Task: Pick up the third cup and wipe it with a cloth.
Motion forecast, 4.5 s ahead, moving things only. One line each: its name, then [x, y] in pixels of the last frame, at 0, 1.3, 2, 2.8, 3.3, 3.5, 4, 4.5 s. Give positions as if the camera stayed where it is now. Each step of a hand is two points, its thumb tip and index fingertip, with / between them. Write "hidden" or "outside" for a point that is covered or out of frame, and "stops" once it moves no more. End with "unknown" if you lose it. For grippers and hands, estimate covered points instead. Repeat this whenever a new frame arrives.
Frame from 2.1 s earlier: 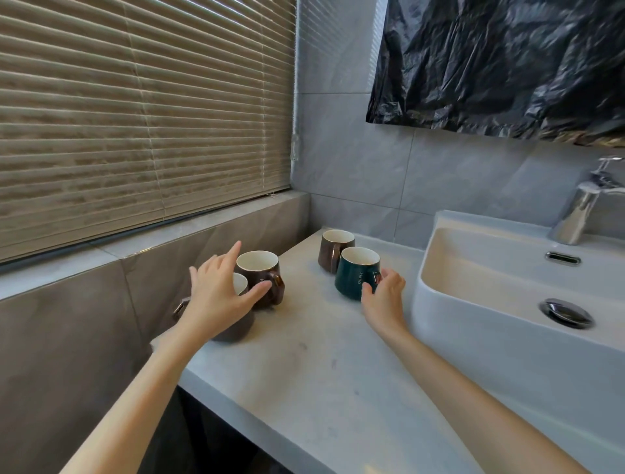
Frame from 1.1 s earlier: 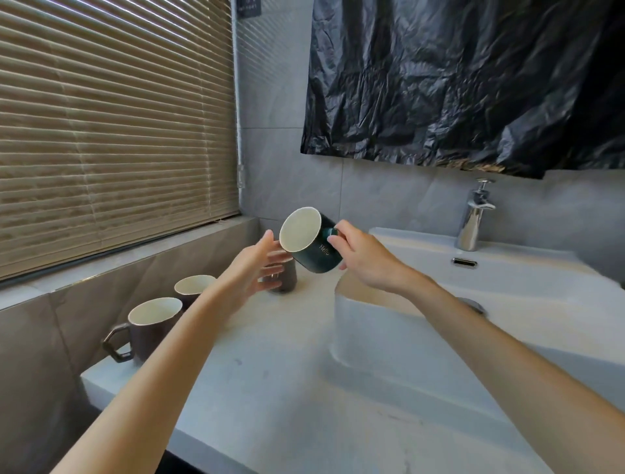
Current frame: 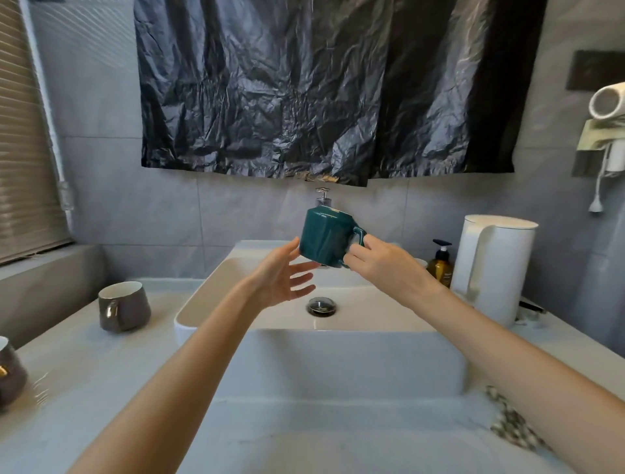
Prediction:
dark green mug: [327, 237] [371, 248] [362, 271] [338, 270] [340, 265] [334, 262] [316, 260] [324, 264]
checkered cloth: [514, 422] [514, 422] [521, 431] [356, 242] [355, 243] [355, 253] [326, 280] [344, 259]
left hand: [305, 238]/[320, 251] [359, 249]/[360, 247] [341, 265]/[349, 262] [334, 250]/[348, 259] [325, 251]/[338, 250] [320, 251]/[331, 247] [303, 253]/[313, 252] [312, 257]/[323, 254]
right hand: [374, 277]/[358, 273] [409, 298]/[403, 278] [504, 389]/[502, 394] [355, 262]/[351, 235] [364, 231]/[347, 230] [365, 240]/[351, 248] [341, 272]/[335, 248] [349, 247]/[350, 228]

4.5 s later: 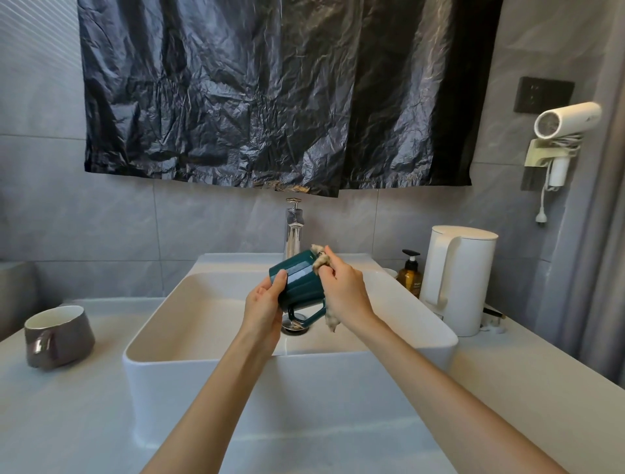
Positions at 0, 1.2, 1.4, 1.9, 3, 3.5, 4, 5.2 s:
dark green mug: [298, 281] [283, 273] [283, 270] [299, 262] [283, 259] [294, 262] [319, 285] [338, 274]
checkered cloth: [325, 281] [310, 315] [302, 307] [312, 313] [295, 304] [314, 308] [359, 311] [343, 326]
left hand: [285, 274]/[297, 270] [270, 270]/[280, 263] [270, 268]/[281, 261] [285, 268]/[295, 263] [259, 266]/[282, 261] [281, 268]/[290, 259] [306, 279]/[316, 275] [300, 268]/[309, 289]
right hand: [324, 262]/[324, 242] [316, 279]/[296, 278] [307, 285]/[299, 276] [324, 281]/[326, 286] [302, 269]/[298, 278] [329, 279]/[332, 297] [327, 297]/[341, 252] [335, 269]/[341, 265]

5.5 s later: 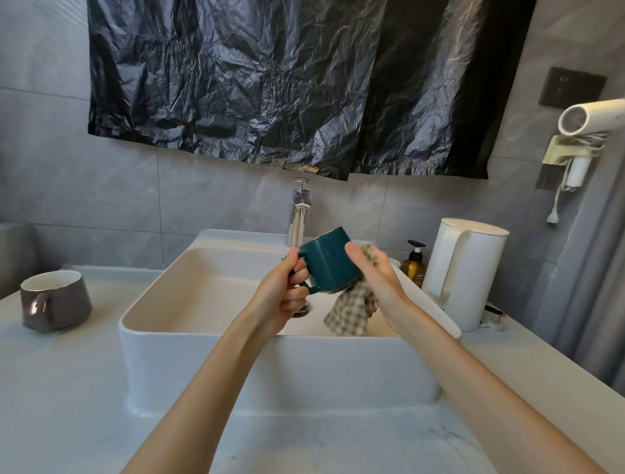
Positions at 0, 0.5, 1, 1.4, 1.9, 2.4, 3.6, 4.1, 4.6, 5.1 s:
dark green mug: [331, 261] [303, 270] [303, 261] [307, 270] [303, 259] [304, 258] [331, 278] [341, 264] [343, 258] [326, 258]
checkered cloth: [353, 301] [314, 267] [315, 288] [322, 283] [318, 289] [321, 297] [401, 281] [384, 316] [382, 309] [358, 263]
left hand: [296, 249]/[294, 271] [293, 251]/[294, 274] [276, 250]/[282, 269] [285, 251]/[288, 272] [275, 250]/[280, 271] [274, 248]/[277, 269] [297, 252]/[293, 275] [296, 246]/[302, 244] [348, 291]/[340, 229] [336, 290]/[322, 234]
right hand: [342, 240]/[353, 247] [315, 267]/[301, 241] [333, 314]/[300, 298] [331, 272]/[302, 242] [336, 301]/[298, 284] [345, 295]/[308, 272] [337, 314]/[331, 236] [344, 293]/[345, 232] [345, 289]/[342, 227] [340, 242]/[362, 216]

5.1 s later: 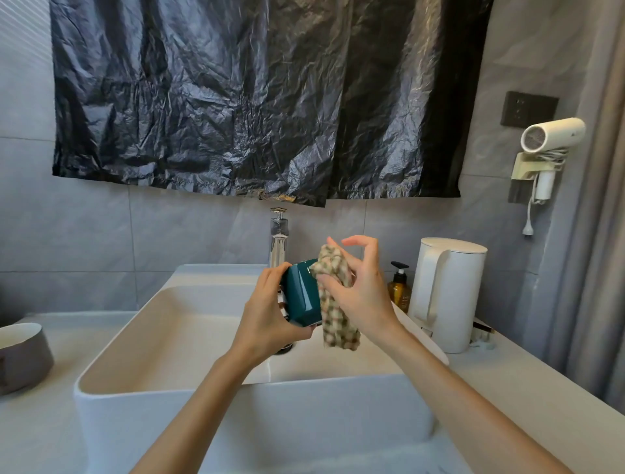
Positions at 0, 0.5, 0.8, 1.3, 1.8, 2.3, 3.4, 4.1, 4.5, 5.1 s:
dark green mug: [304, 292] [297, 291] [293, 295] [291, 294] [302, 277] [306, 276] [308, 303] [296, 290] [305, 291] [308, 293]
checkered cloth: [336, 297] [293, 280] [311, 293] [294, 272] [336, 291] [339, 291] [324, 301] [318, 293] [332, 293] [335, 296]
left hand: [316, 326]/[298, 267] [302, 313]/[294, 266] [314, 327]/[291, 268] [313, 325]/[290, 265] [313, 313]/[283, 256] [316, 313]/[289, 254] [330, 336]/[307, 270] [321, 326]/[292, 267] [321, 329]/[290, 265] [328, 330]/[296, 257]
right hand: [317, 276]/[336, 248] [288, 293]/[281, 263] [310, 274]/[301, 251] [294, 275]/[279, 255] [332, 242]/[310, 243] [325, 239]/[307, 239] [301, 267]/[302, 267] [313, 283]/[298, 254] [313, 252]/[296, 246] [310, 256]/[313, 261]

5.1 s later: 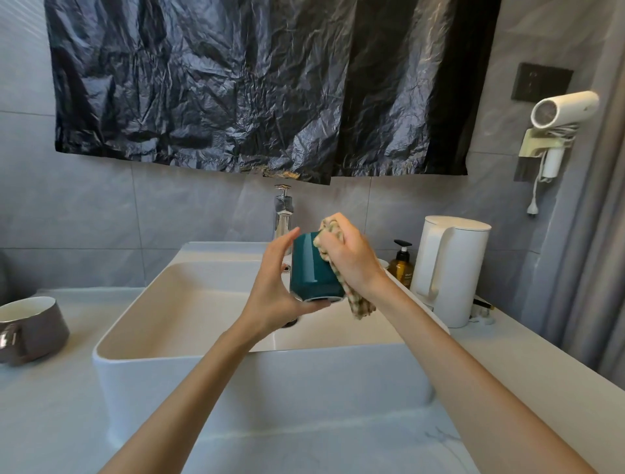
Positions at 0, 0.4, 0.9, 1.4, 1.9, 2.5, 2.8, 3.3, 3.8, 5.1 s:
dark green mug: [314, 267] [300, 270] [307, 267] [301, 261] [310, 265] [305, 262] [326, 277] [325, 286] [313, 256] [304, 243]
checkered cloth: [341, 270] [308, 257] [334, 271] [351, 290] [351, 285] [337, 285] [340, 236] [323, 241] [344, 266] [342, 310]
left hand: [333, 302]/[302, 232] [325, 301]/[296, 242] [329, 299]/[295, 241] [325, 289]/[287, 237] [328, 301]/[296, 241] [325, 295]/[290, 237] [326, 279]/[290, 231] [307, 260]/[315, 251] [321, 250]/[296, 263] [290, 233]/[302, 260]
right hand: [317, 230]/[319, 236] [305, 259]/[297, 232] [319, 235]/[303, 231] [354, 254]/[339, 234] [339, 234]/[334, 240] [341, 245]/[331, 248] [338, 233]/[337, 226] [320, 242]/[315, 235] [347, 235]/[352, 236] [339, 249]/[332, 264]

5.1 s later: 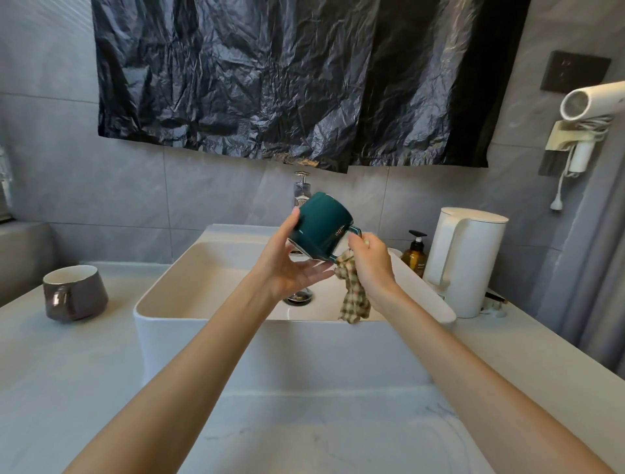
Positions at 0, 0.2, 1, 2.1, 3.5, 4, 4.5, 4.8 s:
dark green mug: [320, 226] [309, 230] [315, 257] [315, 263] [301, 271] [301, 257] [303, 262] [309, 264]
checkered cloth: [353, 289] [352, 289] hidden hidden hidden hidden [353, 243] [332, 238]
left hand: [307, 215]/[318, 242] [296, 213]/[317, 230] [313, 241]/[323, 249] [315, 237]/[325, 254] [305, 230]/[312, 242] [301, 219]/[305, 233] [291, 223]/[298, 234] [295, 224]/[305, 235]
right hand: [353, 232]/[346, 246] [329, 239]/[333, 250] [338, 263]/[333, 258] [348, 290]/[320, 266] [341, 257]/[320, 262] [329, 286]/[311, 264] [354, 251]/[350, 229] [347, 250]/[332, 241]

